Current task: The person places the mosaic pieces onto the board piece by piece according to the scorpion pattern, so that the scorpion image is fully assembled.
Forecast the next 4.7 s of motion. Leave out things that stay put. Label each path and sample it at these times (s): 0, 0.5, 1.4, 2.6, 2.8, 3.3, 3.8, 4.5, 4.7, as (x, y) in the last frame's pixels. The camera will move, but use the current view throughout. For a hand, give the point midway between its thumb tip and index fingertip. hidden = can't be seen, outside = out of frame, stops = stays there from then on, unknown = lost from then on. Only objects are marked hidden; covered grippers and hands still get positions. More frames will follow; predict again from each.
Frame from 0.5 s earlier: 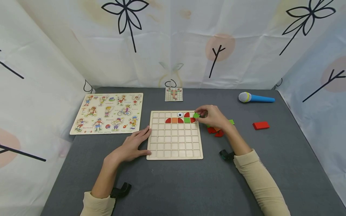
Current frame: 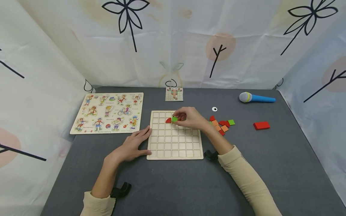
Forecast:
green square tile: (175, 119) (164, 120) stops
red quarter-circle tile: (212, 118) (212, 118) (212, 118) (212, 118) (212, 118) (211, 116) (205, 113) (176, 114) (170, 114)
right hand: (173, 120) (162, 122) (163, 121) (210, 118) (210, 117) (210, 116) (203, 115) (174, 116) (169, 116)

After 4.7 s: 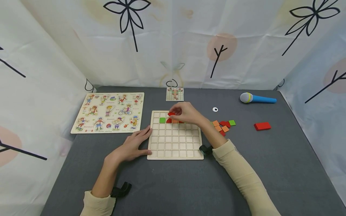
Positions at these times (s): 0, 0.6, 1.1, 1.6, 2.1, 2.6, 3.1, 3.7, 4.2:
red quarter-circle tile: (171, 114) (164, 112) (162, 115) stops
red quarter-circle tile: (211, 130) (211, 130) (211, 130) (211, 130) (211, 130) (211, 130) (211, 130) (205, 127) (191, 123)
right hand: (169, 116) (161, 115) (161, 114) (170, 115) (195, 118) (211, 128) (209, 132) (203, 129) (188, 126)

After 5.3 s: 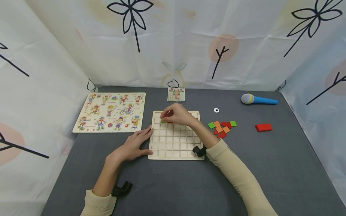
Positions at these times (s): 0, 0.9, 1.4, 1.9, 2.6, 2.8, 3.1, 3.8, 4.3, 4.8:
right hand: (161, 120) (156, 121) (155, 121) (159, 120) (185, 121) (194, 123) (206, 124) (215, 127) (211, 127) (209, 127)

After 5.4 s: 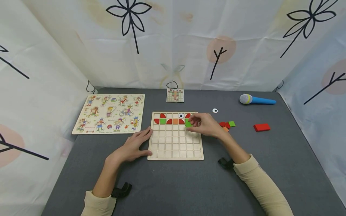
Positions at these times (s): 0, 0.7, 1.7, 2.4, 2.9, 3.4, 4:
green square tile: (189, 125) (171, 126) stops
right hand: (187, 127) (169, 128) (171, 129) (191, 128) (216, 124) (230, 124) (232, 124)

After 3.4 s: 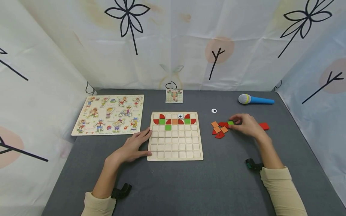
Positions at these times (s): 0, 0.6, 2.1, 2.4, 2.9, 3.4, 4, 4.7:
green square tile: (231, 123) (232, 123) (188, 126) (182, 127) stops
right hand: (229, 124) (231, 124) (187, 127) (181, 128) (181, 128) (182, 128) (193, 129) (211, 119)

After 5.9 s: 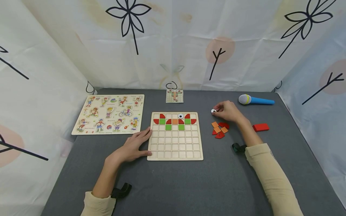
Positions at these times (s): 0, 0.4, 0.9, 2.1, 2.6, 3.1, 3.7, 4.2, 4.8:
round white eye piece: (214, 111) (204, 112) (186, 115) (169, 116) stops
right hand: (213, 112) (203, 114) (185, 117) (167, 115) (167, 115) (172, 116) (191, 119) (212, 121) (226, 125)

